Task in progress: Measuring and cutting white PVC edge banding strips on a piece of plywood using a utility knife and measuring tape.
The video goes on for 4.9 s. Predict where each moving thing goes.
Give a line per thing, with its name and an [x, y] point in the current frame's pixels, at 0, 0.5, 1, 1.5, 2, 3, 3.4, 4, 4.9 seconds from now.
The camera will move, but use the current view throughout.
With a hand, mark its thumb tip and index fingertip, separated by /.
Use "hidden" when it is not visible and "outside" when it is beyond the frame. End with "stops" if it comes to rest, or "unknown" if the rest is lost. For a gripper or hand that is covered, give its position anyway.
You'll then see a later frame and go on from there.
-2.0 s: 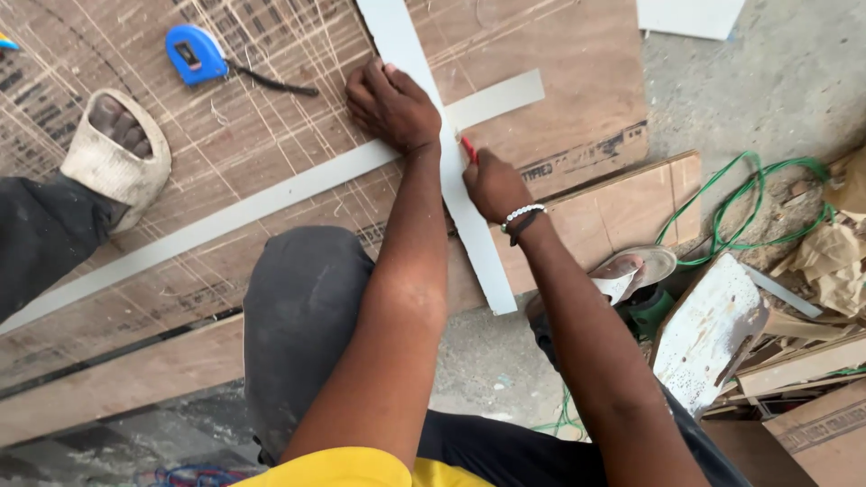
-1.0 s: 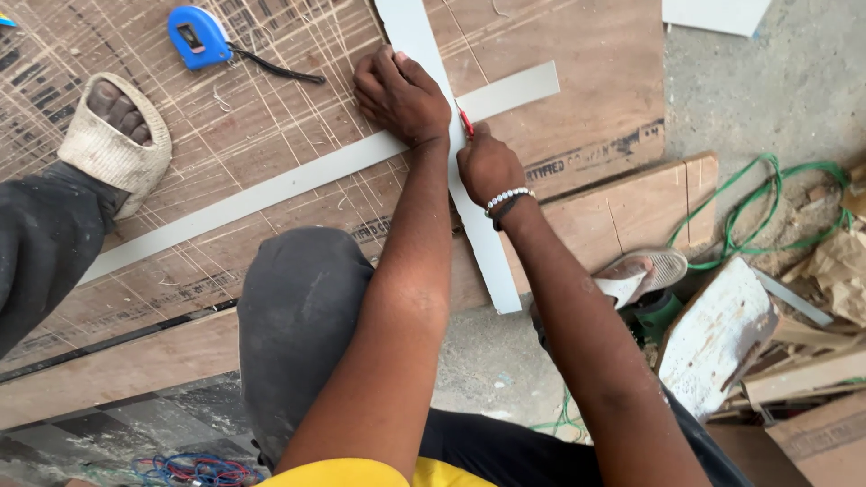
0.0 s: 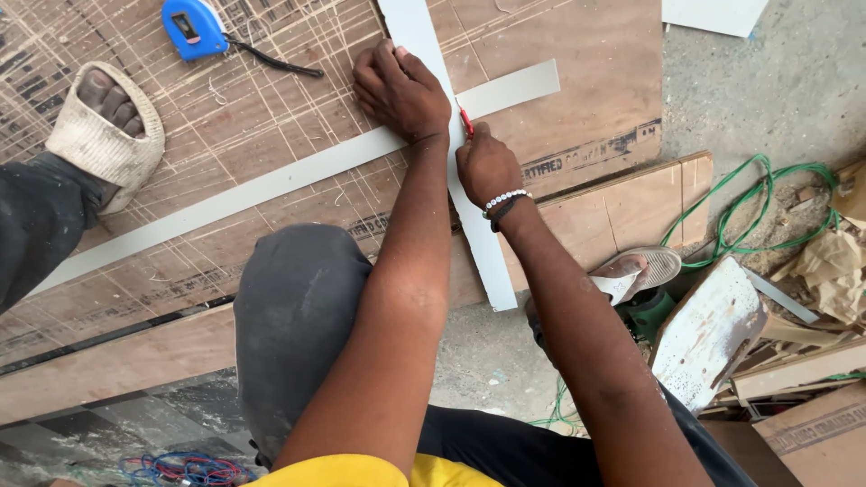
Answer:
red utility knife: [467, 123] [465, 141] [467, 137] [462, 126] [466, 126] [583, 116] [812, 206] [600, 100] [551, 41]
long white PVC edge banding strip: [287, 179] [287, 179] [287, 179] [287, 179] [287, 179] [287, 179] [287, 179] [287, 179] [284, 148]
left hand: [398, 50]/[390, 43] [397, 58]/[387, 51] [392, 55]/[383, 48] [397, 55]/[385, 46] [401, 53]/[391, 45] [405, 48]/[397, 39] [414, 40]/[403, 34] [385, 38]/[379, 34] [371, 23]/[364, 18]
right hand: [467, 143]/[477, 135] [469, 165]/[480, 156] [465, 152]/[472, 147] [465, 147]/[473, 138] [468, 147]/[477, 142] [576, 139]/[579, 135] [793, 228]/[812, 239] [574, 122]/[582, 109] [527, 65]/[542, 66]

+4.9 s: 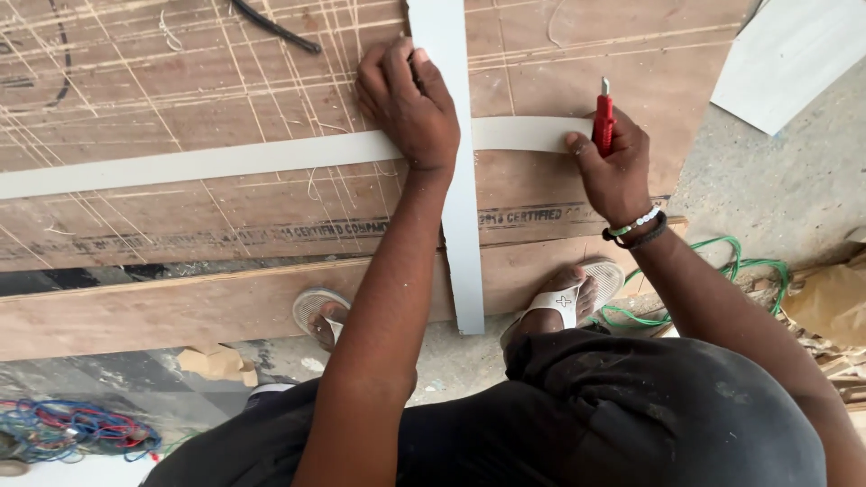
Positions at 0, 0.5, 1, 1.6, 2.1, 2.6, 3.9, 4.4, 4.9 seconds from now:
red utility knife: [604, 122] [538, 174] [479, 167] [647, 120] [673, 294] [501, 238] [511, 179] [495, 159] [491, 172]
long white PVC edge banding strip: [277, 156] [261, 158] [248, 158] [263, 175] stops
left hand: [423, 53]/[413, 41] [420, 55]/[409, 44] [417, 52]/[407, 43] [426, 52]/[416, 39] [440, 64]/[430, 53] [447, 69]/[434, 58] [446, 68]/[433, 60] [448, 61]/[434, 56] [453, 64]/[437, 58]
right hand: [573, 137]/[587, 143] [505, 184]/[529, 187] [472, 181]/[485, 175] [611, 136]/[624, 138] [648, 300]/[656, 279] [466, 266]/[511, 234] [509, 201]/[514, 192] [493, 186]/[503, 181] [497, 204]/[502, 191]

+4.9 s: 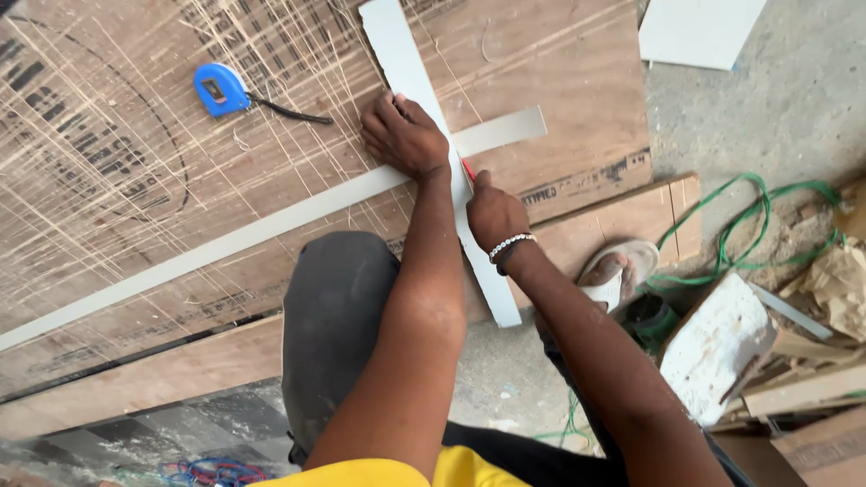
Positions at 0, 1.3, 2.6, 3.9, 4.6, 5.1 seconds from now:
red utility knife: [468, 170] [463, 155] [464, 161] [471, 158] [577, 80] [536, 101]
long white PVC edge banding strip: [287, 219] [287, 219] [287, 219] [287, 219] [376, 164] [300, 177]
white laminated straightedge board: [455, 165] [455, 165] [455, 165] [455, 165] [475, 124] [488, 107]
left hand: [400, 93]/[391, 93] [400, 92]/[392, 90] [396, 89]/[387, 88] [401, 83]/[392, 81] [419, 37]/[412, 47] [432, 23]/[422, 18]
right hand: [479, 195]/[483, 184] [472, 179]/[478, 171] [467, 179]/[477, 173] [481, 175]/[484, 172] [545, 89]/[582, 75] [515, 105]/[520, 111]

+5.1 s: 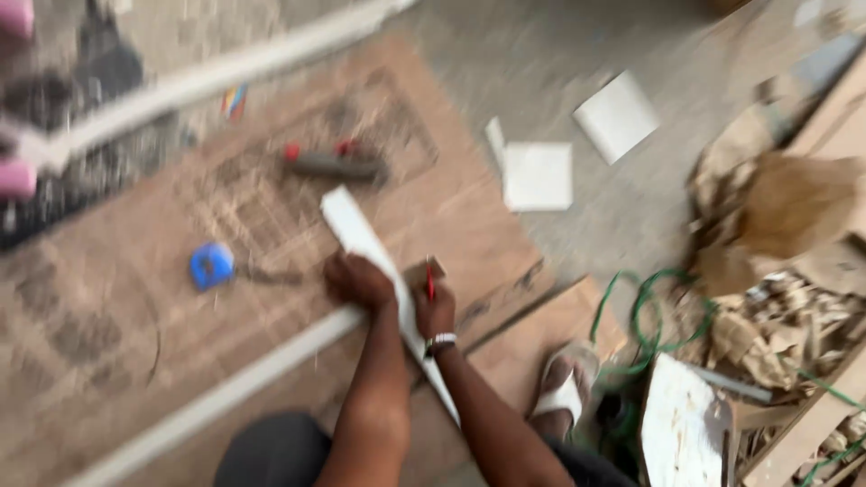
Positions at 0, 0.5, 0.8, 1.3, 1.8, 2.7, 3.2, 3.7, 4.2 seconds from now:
red utility knife: [430, 284] [428, 282] [434, 266] [436, 263] [502, 208] [383, 251] [391, 241] [397, 200] [417, 201]
long white PVC edge banding strip: [257, 376] [240, 404] [241, 396] [200, 418] [204, 433] [201, 286] [212, 271] [219, 289] [275, 280]
white laminated straightedge board: [401, 298] [396, 318] [389, 303] [332, 312] [317, 285] stops
left hand: [350, 252]/[344, 251] [342, 265]/[334, 271] [364, 246]/[324, 250] [317, 232]/[262, 223] [415, 266]/[403, 260] [375, 274]/[375, 268] [365, 258]/[371, 253] [385, 228]/[379, 217] [400, 243]/[388, 211]
right hand: [417, 289]/[422, 293] [411, 290]/[412, 302] [418, 273]/[417, 286] [423, 258]/[418, 269] [476, 213]/[477, 219] [384, 267]/[387, 266] [377, 257]/[384, 256] [396, 218]/[400, 216] [422, 204]/[421, 198]

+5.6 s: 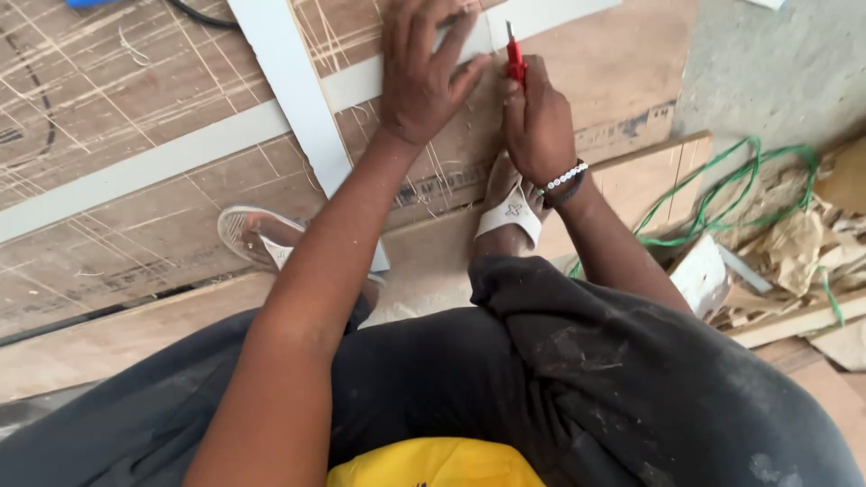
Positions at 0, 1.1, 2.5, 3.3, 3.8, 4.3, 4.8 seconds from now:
red utility knife: [516, 61] [506, 57] [508, 57] [504, 38] [505, 39] [509, 55] [513, 33]
long white PVC edge banding strip: [237, 133] [243, 116] stops

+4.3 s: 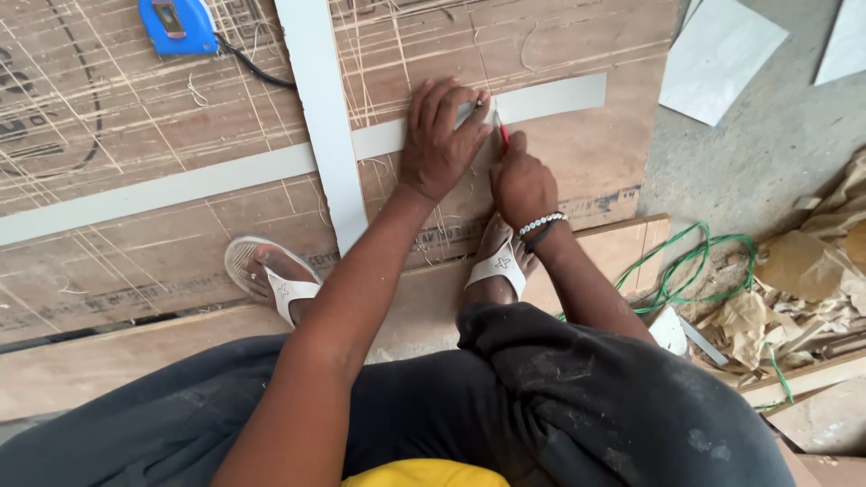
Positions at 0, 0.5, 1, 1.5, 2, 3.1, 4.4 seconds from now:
red utility knife: [503, 135] [509, 119] [502, 118] [505, 149] [504, 116] [505, 144] [504, 116]
right hand: [501, 160]/[515, 144] [504, 145]/[513, 133] [496, 144]/[510, 129] [503, 173]/[513, 161] [498, 140]/[511, 126] [503, 167]/[512, 156] [499, 146]/[511, 126]

